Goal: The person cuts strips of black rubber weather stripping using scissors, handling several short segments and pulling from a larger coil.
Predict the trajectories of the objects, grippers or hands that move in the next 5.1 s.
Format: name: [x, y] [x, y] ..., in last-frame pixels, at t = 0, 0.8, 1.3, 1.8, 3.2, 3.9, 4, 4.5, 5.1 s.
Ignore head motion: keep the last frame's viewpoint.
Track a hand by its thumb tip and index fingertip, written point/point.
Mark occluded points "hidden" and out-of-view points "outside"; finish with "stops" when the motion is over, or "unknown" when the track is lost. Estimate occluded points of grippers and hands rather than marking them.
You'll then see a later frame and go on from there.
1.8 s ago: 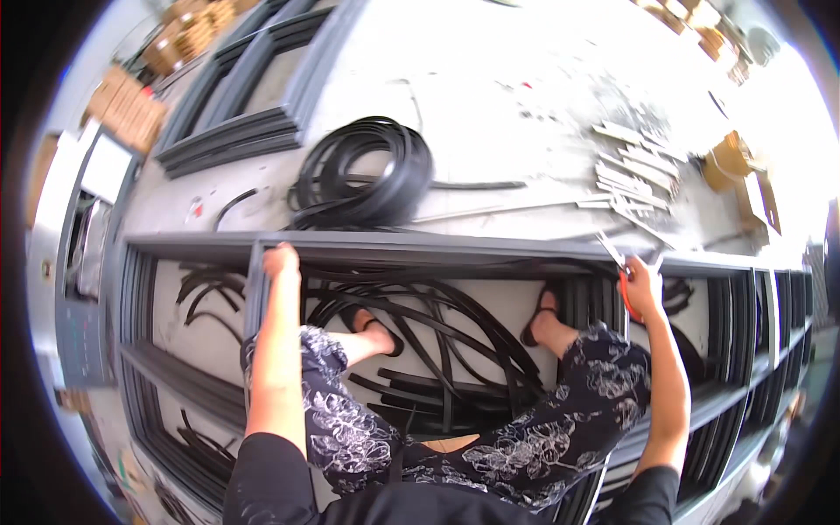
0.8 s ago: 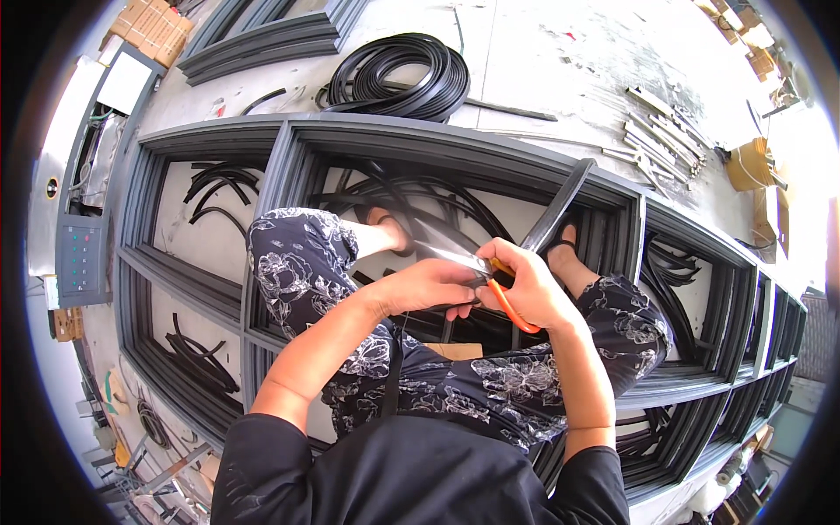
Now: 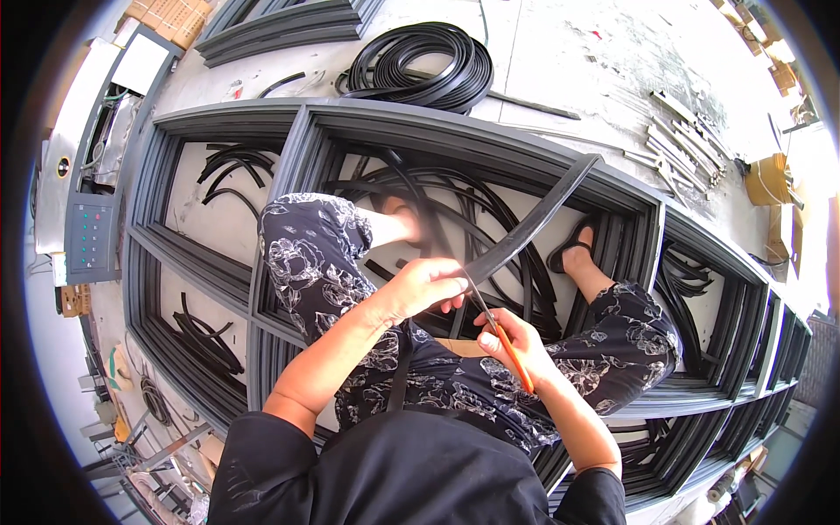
orange-handled scissors: [499, 331] [498, 332] [520, 337] [585, 296] [485, 258] [517, 220] [528, 206] [695, 223] [673, 242]
long black rubber strip: [528, 226] [527, 227] [541, 223] [534, 198] [441, 239] [332, 201] [317, 210] [428, 147] [483, 149]
left hand: [464, 284]/[468, 293] [452, 268]/[464, 276] [528, 255]/[527, 262] [494, 239]/[509, 216] [330, 180]/[356, 182] [217, 188]/[243, 182] [166, 212]/[189, 202] [265, 121]/[270, 126] [349, 122]/[348, 126]
right hand: [477, 340]/[482, 327] [477, 337]/[494, 335] [498, 345]/[525, 339] [562, 309]/[580, 298] [495, 262]/[498, 250] [524, 224]/[513, 205] [535, 211]/[526, 193] [696, 245]/[703, 221] [672, 257]/[683, 238]

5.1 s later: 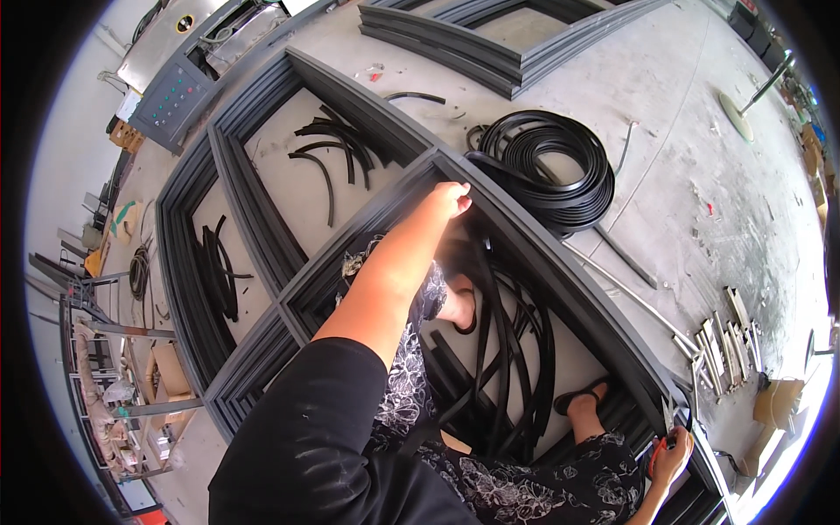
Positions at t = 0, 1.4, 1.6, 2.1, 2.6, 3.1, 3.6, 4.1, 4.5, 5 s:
orange-handled scissors: [667, 436] [675, 409] [680, 409] [675, 405] [677, 400] [668, 416] [563, 403] [550, 409] [522, 471] [513, 447]
long black rubber strip: [571, 286] [589, 319] [595, 320] [590, 315] [593, 312] [593, 318] [638, 441] [616, 428] [598, 399] [595, 411]
left hand: [471, 184]/[468, 187] [429, 163]/[430, 167] [427, 160]/[428, 165] [426, 156]/[428, 163] [426, 153]/[427, 161] [435, 157]/[429, 165] [544, 408]/[554, 396] [533, 422]/[528, 424] [524, 391]/[517, 397] [521, 403]/[515, 411]
right hand: [658, 447]/[676, 437] [671, 417]/[678, 414] [676, 411]/[683, 409] [676, 409]/[681, 404] [676, 406]/[681, 400] [665, 415]/[670, 414] [556, 412]/[568, 399] [536, 418]/[556, 397] [511, 470]/[512, 463] [498, 439]/[500, 436]

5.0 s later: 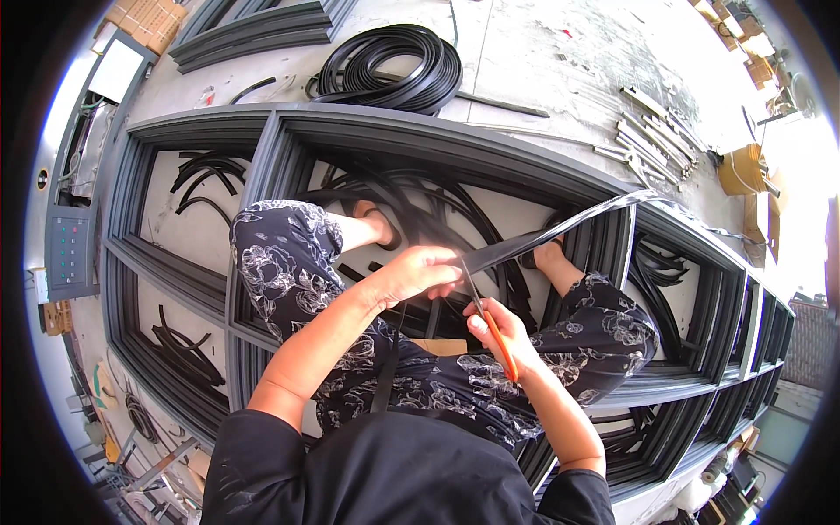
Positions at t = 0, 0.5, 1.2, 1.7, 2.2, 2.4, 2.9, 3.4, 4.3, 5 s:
orange-handled scissors: [488, 322] [494, 323] [522, 324] [598, 254] [608, 263] [551, 232] [707, 207] [628, 191] [652, 213] [645, 205]
long black rubber strip: [541, 236] [550, 235] [571, 204] [476, 274] [438, 212] [408, 169] [506, 71] [582, 155] [587, 167] [584, 163]
large bundle of black rubber strips: [433, 207] [433, 207] [433, 207] [433, 207] [433, 207] [433, 207] [433, 207] [433, 207] [448, 209] [455, 189]
left hand: [460, 271]/[461, 283] [463, 268]/[465, 281] [534, 226]/[528, 225] [353, 335]/[369, 340] [98, 222]/[96, 245] [136, 203]/[136, 208] [291, 100]/[309, 96] [401, 241]/[404, 247] [425, 267]/[414, 272] [434, 223]/[421, 235]
right hand: [465, 321]/[470, 319] [473, 323]/[488, 328] [505, 342]/[529, 329] [558, 285]/[583, 238] [576, 264]/[609, 246] [511, 244]/[548, 213] [685, 185]/[701, 189] [600, 187]/[622, 186] [618, 214]/[639, 201] [610, 204]/[636, 197]

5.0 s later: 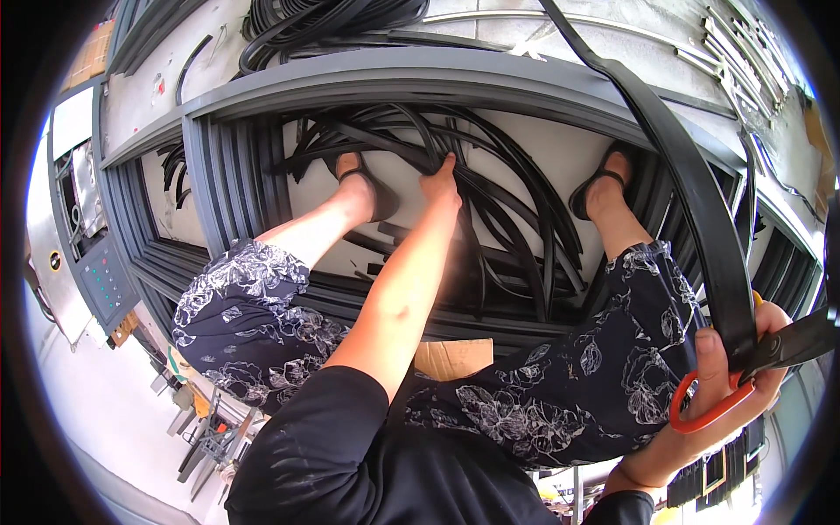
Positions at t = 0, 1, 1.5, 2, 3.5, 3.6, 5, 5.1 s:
orange-handled scissors: [745, 367] [754, 337] [742, 360] [741, 380] [740, 380] [741, 377] [727, 278] [721, 266]
long black rubber strip: [689, 177] [696, 187] [676, 191] [670, 207] [662, 209] [669, 215] [677, 184] [668, 178]
large bundle of black rubber strips: [444, 168] [399, 246] [484, 161] [489, 158] [484, 147] [493, 151] [428, 246] [421, 248]
left hand: [449, 153]/[436, 166] [410, 203]/[412, 208] [498, 152]/[494, 154] [491, 158]/[481, 156] [491, 139]/[470, 146] [495, 143]/[471, 148] [428, 214]/[433, 208] [424, 220]/[431, 213]
right hand: [702, 325]/[749, 313] [704, 295]/[747, 289] [687, 324]/[739, 317] [675, 363]/[730, 360] [670, 361]/[729, 340] [670, 358]/[730, 342] [682, 264]/[726, 258] [674, 258]/[720, 249]

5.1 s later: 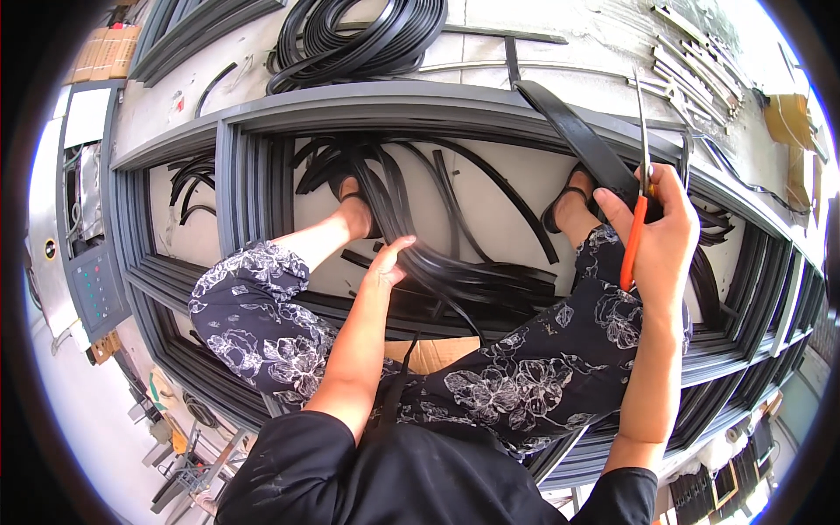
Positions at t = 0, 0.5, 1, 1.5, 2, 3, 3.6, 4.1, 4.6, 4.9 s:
orange-handled scissors: [643, 194] [635, 184] [633, 174] [619, 161] [625, 129] [568, 69] [576, 80] [600, 151] [628, 239] [630, 253]
long black rubber strip: [585, 142] [574, 131] [574, 127] [545, 113] [547, 96] [465, 46] [481, 52] [499, 105] [515, 127] [513, 129]
large bundle of black rubber strips: [412, 249] [397, 236] [63, 385] [161, 220] [73, 282] [367, 398] [376, 391] [305, 431] stops
small bundle of black rubber strips: [492, 177] [492, 177] [492, 177] [492, 177] [492, 177] [492, 177] [492, 177] [492, 177] [435, 150] [434, 157]
left hand: [413, 236]/[419, 233] [389, 214]/[393, 205] [100, 255]/[97, 201] [201, 172]/[206, 152] [90, 184]/[104, 156] [384, 405]/[386, 404] [406, 380]/[421, 385] [178, 310]/[171, 298] [434, 145]/[428, 154] [423, 132]/[417, 137]
right hand: [603, 195]/[640, 184] [599, 186]/[638, 172] [596, 175]/[635, 160] [581, 173]/[619, 155] [588, 138]/[625, 123] [529, 77]/[562, 50] [535, 87]/[568, 63] [557, 160]/[594, 139] [583, 241]/[624, 213] [585, 249]/[624, 226]

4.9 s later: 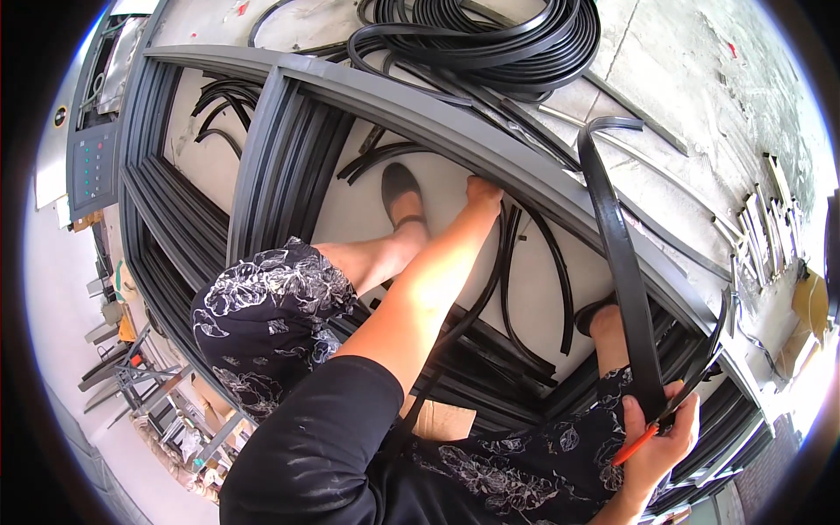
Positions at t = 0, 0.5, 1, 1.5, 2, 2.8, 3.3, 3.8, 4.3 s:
orange-handled scissors: [660, 420] [666, 396] [666, 302] [664, 281] [659, 278] [655, 294] [636, 348] [632, 433] [595, 408]
long black rubber strip: [623, 262] [632, 278] [635, 270] [626, 226] [615, 206] [614, 223] [607, 289] [622, 335] [521, 301]
small bundle of black rubber strips: [499, 199] [472, 202] hidden [132, 459] [374, 452] [352, 395] hidden hidden hidden
left hand: [498, 169]/[488, 169] [464, 199]/[468, 185] unknown
right hand: [629, 400]/[666, 398] [638, 384]/[675, 377] [635, 320]/[674, 304] [639, 287]/[676, 272] [638, 278]/[667, 266] [635, 291]/[665, 289] [608, 347]/[644, 340] [603, 423]/[633, 422] [573, 405]/[604, 399]

